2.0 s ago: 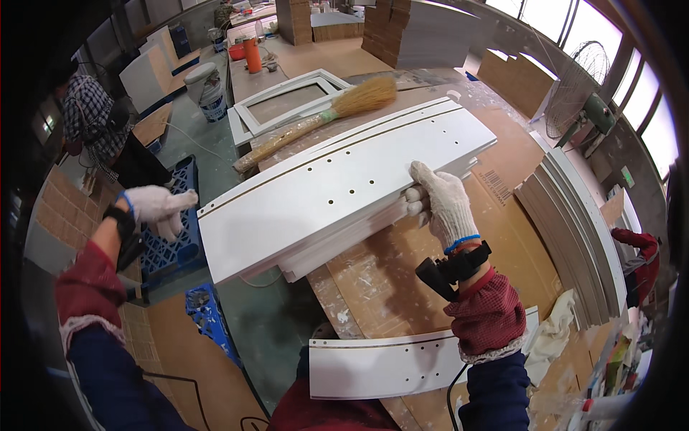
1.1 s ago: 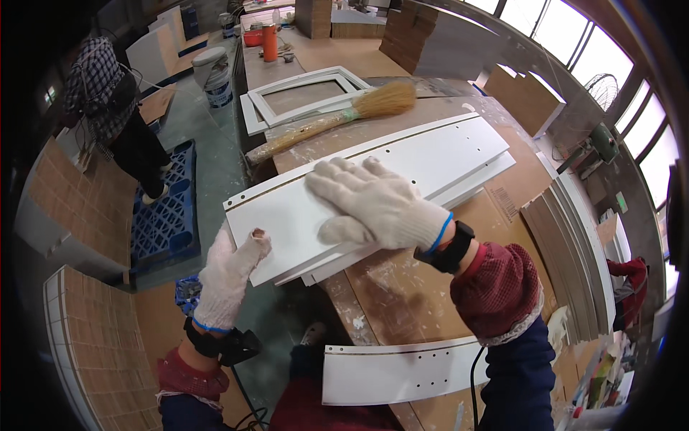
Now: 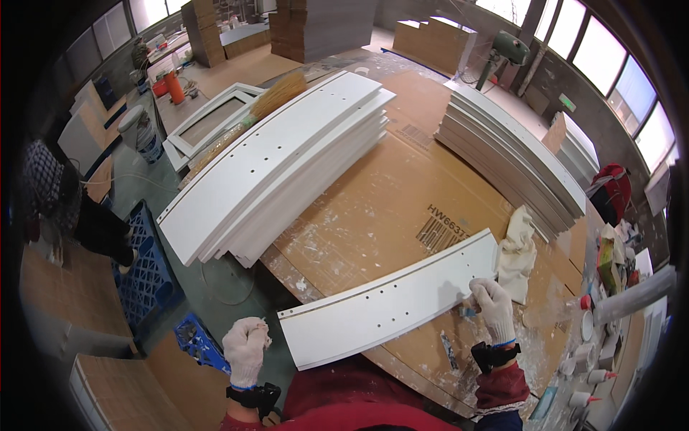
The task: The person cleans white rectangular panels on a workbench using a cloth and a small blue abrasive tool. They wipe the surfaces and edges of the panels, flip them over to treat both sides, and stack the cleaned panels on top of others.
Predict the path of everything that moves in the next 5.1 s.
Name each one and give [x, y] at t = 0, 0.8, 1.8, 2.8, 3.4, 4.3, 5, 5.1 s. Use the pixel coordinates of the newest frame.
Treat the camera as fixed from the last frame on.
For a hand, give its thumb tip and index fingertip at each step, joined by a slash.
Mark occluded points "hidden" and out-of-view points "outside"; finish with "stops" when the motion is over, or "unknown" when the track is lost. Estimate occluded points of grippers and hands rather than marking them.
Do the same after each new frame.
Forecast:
white grooved panel with drilled holes: [255, 154] [277, 142] [248, 159] [248, 159] [249, 155] [237, 152] stops
cream cloth: [517, 253] [517, 253] [517, 253] [517, 253] [517, 253] [517, 248] [458, 247] [416, 260]
left hand: [258, 325]/[261, 324] [231, 260]/[200, 221] [174, 263]/[157, 253] [281, 325]/[273, 311] [189, 222]/[173, 193] [288, 337]/[281, 324] [304, 341]/[303, 343] [305, 340]/[304, 341]
right hand: [477, 286]/[471, 287] [267, 204]/[257, 152] [404, 72]/[406, 74] [448, 335]/[442, 332] [393, 317]/[387, 307] [497, 278]/[512, 269] [447, 265]/[444, 250] [389, 304]/[380, 287]

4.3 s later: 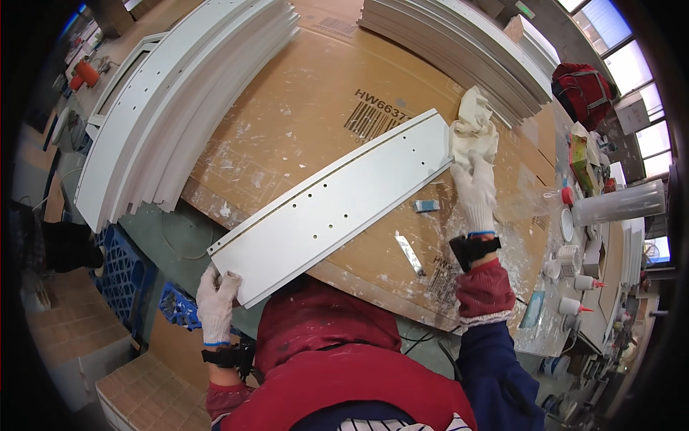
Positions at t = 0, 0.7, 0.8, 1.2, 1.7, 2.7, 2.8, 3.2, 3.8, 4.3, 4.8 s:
white grooved panel with drilled holes: [323, 211] [319, 212] [322, 208] [322, 212] [316, 217] [333, 207] [323, 208] [329, 209] [335, 205] [336, 205] [326, 208]
cream cloth: [475, 129] [397, 129] [345, 152] [369, 124] [337, 140] [248, 200] [199, 249] [410, 168] [257, 214] [268, 214] [387, 146]
left hand: [232, 274]/[225, 262] [248, 274]/[252, 276] [249, 273]/[252, 274] [251, 284]/[255, 285] [257, 282]/[262, 274] [274, 292]/[270, 269] [266, 298]/[263, 281] [260, 280]/[263, 264] [276, 284]/[267, 266] [276, 283]/[270, 269] [252, 269]/[268, 270]
right hand: [456, 165]/[472, 155] [385, 152]/[380, 136] [324, 210]/[308, 192] [398, 139]/[400, 135] [320, 196]/[324, 193] [252, 264]/[249, 250] [236, 292]/[237, 284] [420, 135]/[429, 131] [272, 274]/[236, 258] [277, 265]/[245, 247] [379, 172]/[364, 139]

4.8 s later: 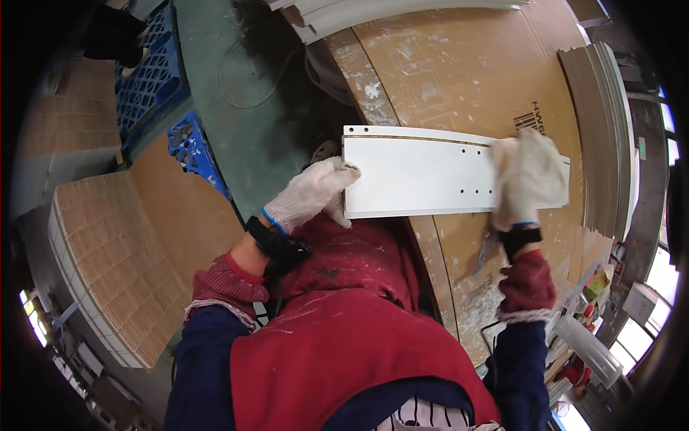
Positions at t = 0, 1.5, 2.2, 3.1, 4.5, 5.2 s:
white grooved panel with drilled holes: [472, 173] [453, 166] [469, 176] [465, 168] [467, 169] [472, 173]
cream cloth: [525, 164] [551, 247] stops
small blue abrasive block: hidden [454, 245] [457, 172] [408, 105] [527, 229] [527, 229]
thin metal scraper blade: [481, 255] hidden hidden hidden [440, 285] [525, 149]
left hand: [358, 169]/[362, 179] [350, 179]/[331, 161] [364, 191]/[343, 164] [362, 204]/[353, 175] [348, 184]/[344, 176] [359, 203]/[356, 180]
right hand: [506, 176]/[521, 145] [442, 248]/[465, 236] [449, 182]/[456, 154] [405, 115]/[410, 78] [443, 293]/[458, 279] [523, 156]/[528, 159]

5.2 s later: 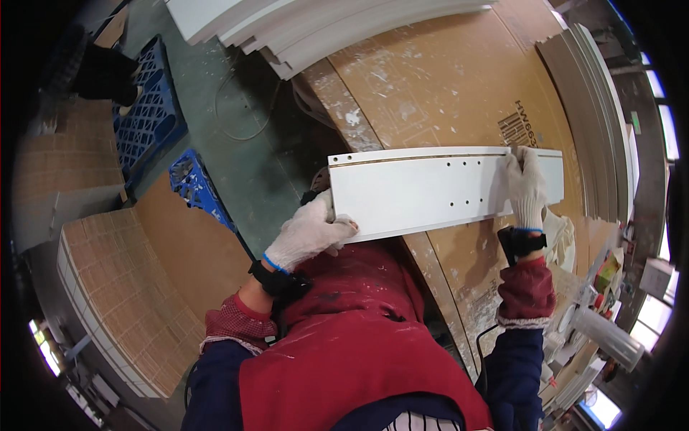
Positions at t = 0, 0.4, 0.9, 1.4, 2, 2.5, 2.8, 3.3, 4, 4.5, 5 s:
white grooved panel with drilled holes: [461, 184] [459, 185] [456, 185] [456, 185] [456, 185] [457, 185] [442, 190] [437, 188] [437, 177] [447, 177] [441, 186]
thin metal scraper blade: [514, 151] [457, 139] [432, 128] [390, 132] [405, 139] [498, 139] [562, 174] [559, 179] [532, 170] [319, 243] [353, 250]
left hand: [353, 228]/[350, 206] [359, 228]/[353, 223] [361, 229]/[359, 221] [363, 228]/[362, 220] [360, 228]/[358, 220] [344, 230]/[346, 219] [335, 232]/[333, 219] [327, 200]/[326, 194] [321, 193]/[323, 192] [294, 166]/[330, 173] [334, 210]/[339, 217]
right hand: [512, 158]/[518, 160] [450, 142]/[457, 135] [409, 143]/[416, 140] [375, 148]/[383, 145] [397, 151]/[400, 147] [509, 144]/[509, 142] [564, 174]/[567, 176] [564, 182]/[562, 190] [535, 177]/[540, 178] [327, 275]/[329, 272] [361, 273]/[356, 260]

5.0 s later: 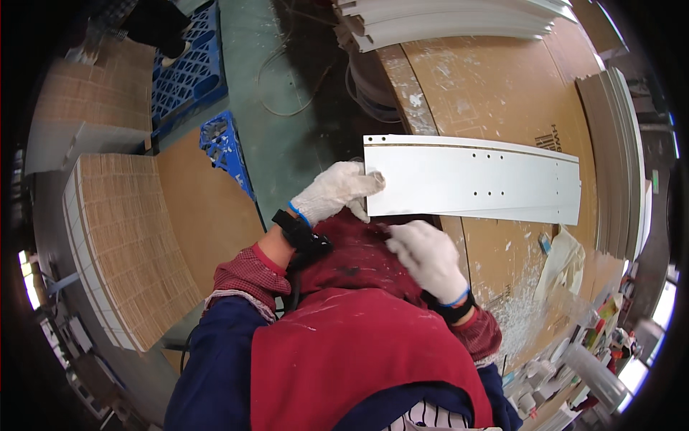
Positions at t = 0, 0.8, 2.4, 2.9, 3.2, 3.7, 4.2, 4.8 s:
white grooved panel with drilled holes: [483, 175] [481, 172] [494, 172] [485, 170] [487, 171] [491, 168] [499, 175] [425, 171]
small blue abrasive block: [545, 244] [543, 243] [424, 138] [377, 127] [380, 127] [377, 139] [444, 119] [554, 202]
thin metal scraper blade: [384, 227] [496, 263] stops
left hand: [383, 177]/[383, 188] [375, 180]/[375, 183] [403, 196]/[405, 189] [402, 197]/[404, 192] [403, 196]/[404, 191] [403, 196]/[405, 188] [399, 186]/[399, 190] [320, 177]/[324, 165]
right hand: [395, 245]/[393, 231] [538, 248]/[548, 242] [414, 154]/[419, 123] [380, 141]/[369, 111] [385, 136]/[372, 107] [378, 147]/[367, 116] [431, 133]/[434, 98] [551, 205]/[558, 194]

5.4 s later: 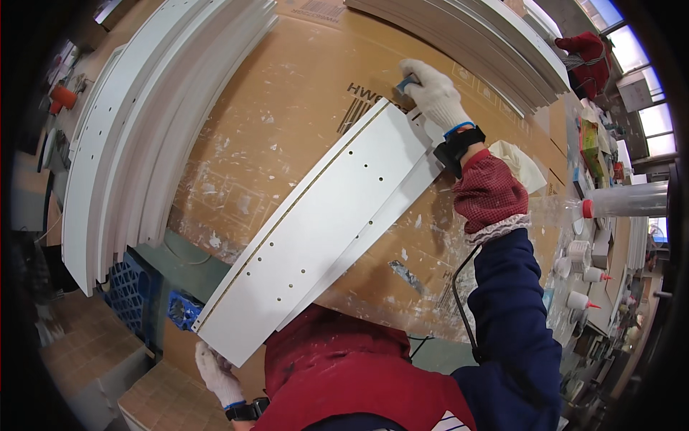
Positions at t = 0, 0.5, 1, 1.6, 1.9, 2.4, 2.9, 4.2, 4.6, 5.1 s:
white grooved panel with drilled holes: [276, 272] [280, 260] [255, 254] [296, 247] [300, 246] [301, 237] [302, 227] [326, 218] stops
small blue abrasive block: [407, 84] [471, 142] [459, 171] [410, 243] [370, 246] [465, 187] stops
thin metal scraper blade: [408, 277] [408, 277] [408, 277] [408, 277] [408, 277] [408, 277] [387, 283] [406, 96] [401, 97] [425, 83]
left hand: [199, 352]/[200, 339] [230, 334]/[221, 322] [213, 362]/[209, 342] [238, 330]/[243, 312] [248, 325]/[254, 301] [252, 323]/[256, 304] [251, 325]/[251, 307] [231, 340]/[228, 325] stops
right hand: [404, 88]/[403, 69] [471, 147]/[470, 128] [461, 182]/[459, 158] [411, 255]/[408, 216] [375, 257]/[368, 223] [430, 258]/[441, 236] [397, 284]/[403, 276] [422, 107]/[424, 106] [417, 106]/[420, 106] [428, 90]/[431, 90]

